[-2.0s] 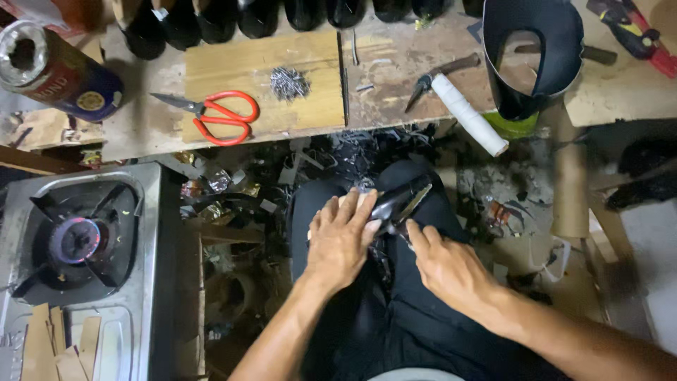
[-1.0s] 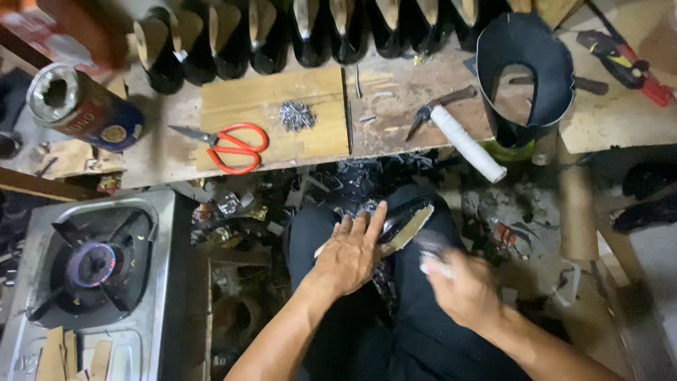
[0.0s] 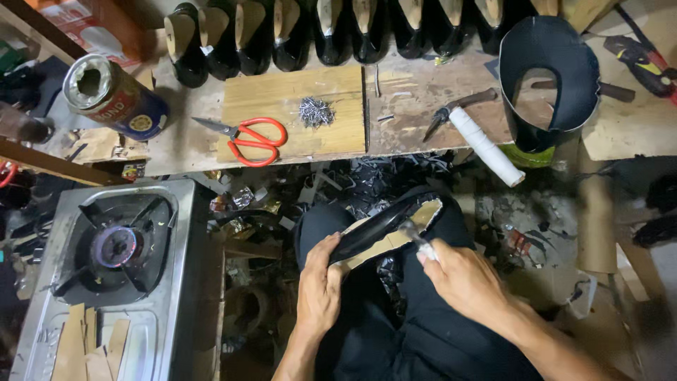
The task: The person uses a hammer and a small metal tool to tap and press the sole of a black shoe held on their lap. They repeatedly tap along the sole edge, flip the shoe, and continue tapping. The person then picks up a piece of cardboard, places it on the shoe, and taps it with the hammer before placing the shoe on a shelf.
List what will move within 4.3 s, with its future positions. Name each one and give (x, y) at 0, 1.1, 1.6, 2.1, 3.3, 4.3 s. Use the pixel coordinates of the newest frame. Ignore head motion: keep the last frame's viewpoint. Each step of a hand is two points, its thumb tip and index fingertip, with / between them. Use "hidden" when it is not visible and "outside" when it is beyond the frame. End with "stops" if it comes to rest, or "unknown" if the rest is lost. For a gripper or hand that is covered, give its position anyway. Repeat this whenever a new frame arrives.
black shoe on a wooden last: (381, 233) (378, 237) (374, 308) (211, 242) (396, 303) (421, 312)
small metal pincers with wrapped handle: (419, 241) (453, 230) (415, 291) (260, 228) (462, 272) (437, 285)
left hand: (335, 265)/(336, 238) (326, 261)/(331, 238) (307, 297)/(318, 269) (349, 301)/(344, 285) (384, 278)/(335, 226) (414, 266)/(410, 236)
right hand: (422, 262)/(435, 266) (447, 239)/(448, 236) (451, 311)/(405, 306) (259, 267)/(247, 243) (448, 286)/(452, 270) (445, 306)/(440, 263)

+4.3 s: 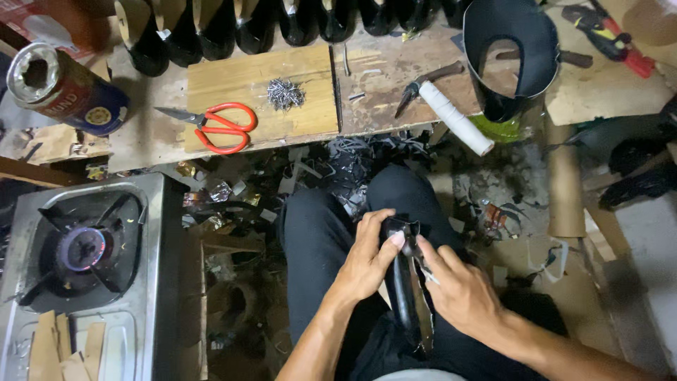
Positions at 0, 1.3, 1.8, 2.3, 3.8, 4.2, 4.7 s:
black shoe on a wooden last: (407, 286) (411, 286) (410, 290) (406, 295) (333, 240) (339, 253) (339, 253)
small metal pincers with wrapped handle: (421, 259) (428, 253) (425, 259) (439, 254) (377, 252) (371, 253) (353, 259)
left hand: (398, 242)/(392, 214) (405, 245)/(402, 211) (400, 236)/(401, 218) (391, 238)/(389, 223) (325, 241)/(318, 218) (337, 256)/(329, 230) (327, 250)/(321, 226)
right hand: (431, 279)/(423, 237) (433, 274)/(427, 229) (437, 278)/(434, 233) (440, 273)/(442, 274) (381, 272)/(381, 269) (392, 282)/(371, 241) (366, 274)/(354, 236)

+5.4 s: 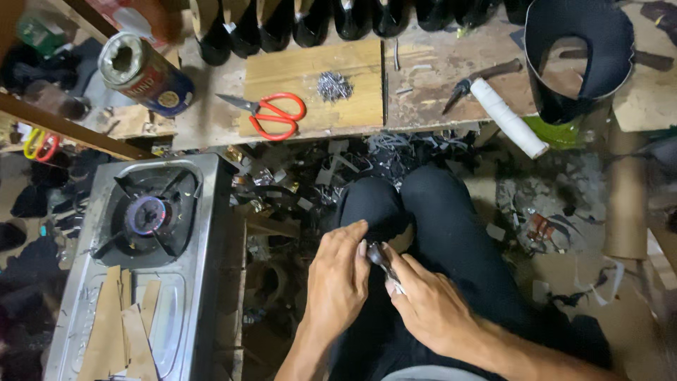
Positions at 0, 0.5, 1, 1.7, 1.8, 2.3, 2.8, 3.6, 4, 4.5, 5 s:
black shoe on a wooden last: (376, 238) (381, 245) (381, 249) (378, 247) (380, 247) (379, 246) (412, 221) (417, 217) stops
small metal pincers with wrapped handle: (385, 269) (392, 279) (391, 288) (390, 292) (393, 298) (390, 297) (468, 338) (455, 324) stops
hammer with white wrapped handle: (497, 108) (497, 108) (497, 108) (497, 108) (497, 108) (497, 108) (497, 108) (494, 100) (525, 129) (482, 281) (466, 300)
left hand: (362, 248)/(364, 226) (368, 262)/(370, 236) (367, 265)/(372, 241) (362, 262)/(362, 237) (368, 267)/(366, 240) (352, 274)/(358, 246) (380, 261)/(361, 209) (379, 249)/(373, 221) (382, 255)/(359, 207) stops
right hand: (392, 289)/(387, 247) (392, 299)/(388, 266) (393, 309)/(386, 274) (391, 311)/(390, 309) (393, 316)/(395, 309) (404, 312)/(391, 281) (481, 349)/(467, 315) (499, 140)/(514, 107) (519, 169)/(534, 131) (438, 294)/(428, 271) (426, 298)/(421, 267)

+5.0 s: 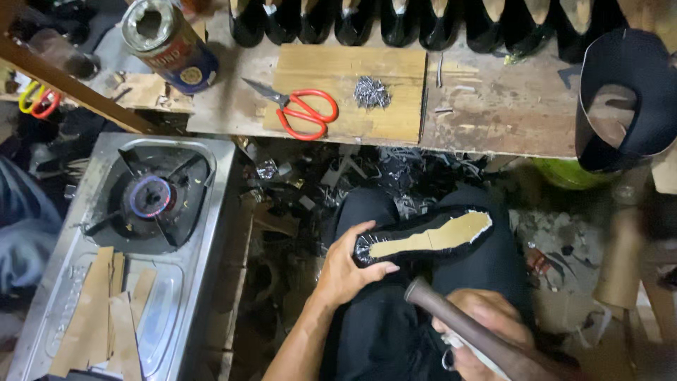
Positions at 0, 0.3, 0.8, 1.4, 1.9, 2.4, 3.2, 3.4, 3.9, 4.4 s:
black shoe on a wooden last: (423, 238) (426, 236) (421, 235) (414, 240) (418, 238) (418, 240) (417, 264) (415, 261) (431, 254) (431, 254)
hammer with white wrapped handle: (487, 349) (470, 325) (445, 292) (506, 278) (502, 263) (594, 268) (515, 139) (520, 136) (527, 140) (527, 140)
tan cardboard strip: (124, 337) (124, 337) (124, 337) (124, 337) (124, 337) (124, 337) (124, 337) (124, 337) (124, 337) (143, 330)
left hand: (388, 271)/(371, 225) (386, 270)/(371, 224) (390, 271)/(369, 225) (381, 270)/(389, 215) (392, 247)/(399, 212) (392, 245)/(401, 209) (417, 311)/(418, 268) (414, 306)/(417, 260) (239, 283)/(223, 270) (153, 363)/(144, 352)
right hand: (435, 334)/(434, 300) (422, 314)/(425, 295) (431, 301)/(434, 279) (498, 315)/(502, 298) (490, 299)/(503, 278) (543, 283)/(542, 263) (508, 166)/(516, 134) (502, 177)/(514, 147) (495, 275)/(495, 266) (485, 263)/(486, 253)

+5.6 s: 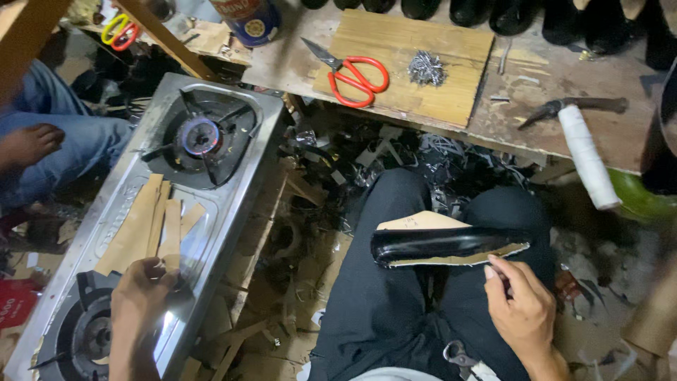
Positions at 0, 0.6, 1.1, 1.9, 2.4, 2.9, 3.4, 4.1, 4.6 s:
black shoe on a wooden last: (446, 243) (446, 243) (446, 243) (437, 241) (441, 225) (436, 226) (440, 221) (437, 220) (431, 221)
hammer with white wrapped handle: (582, 143) (582, 143) (582, 143) (582, 143) (582, 143) (582, 143) (568, 140) (530, 271) (515, 268)
tan cardboard strip: (170, 235) (168, 239) (192, 184) (425, 273) (453, 230) (444, 229) (446, 222) (442, 221) (435, 222)
left hand: (178, 266)/(156, 257) (178, 268)/(168, 263) (188, 211)/(179, 214) (381, 281)/(384, 268) (392, 210)/(397, 200) (405, 228)/(396, 206) (405, 214)/(396, 197) (401, 211)/(394, 198) (397, 211)/(392, 201)
right hand: (489, 270)/(493, 258) (491, 270)/(495, 257) (490, 269)/(494, 255) (468, 277)/(469, 255) (494, 236)/(492, 219) (473, 237)/(473, 225) (556, 166)/(584, 140) (523, 297)/(544, 273) (503, 303)/(523, 276)

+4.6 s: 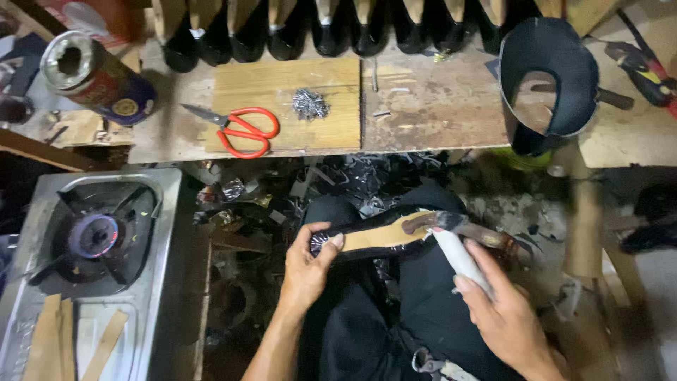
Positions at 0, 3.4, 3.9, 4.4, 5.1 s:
black shoe on a wooden last: (376, 235) outside outside hidden hidden
hammer with white wrapped handle: (459, 256) (446, 111) stops
tan cardboard strip: (379, 236) outside hidden hidden hidden
bare wooden shoe last: hidden hidden hidden outside (367, 183)

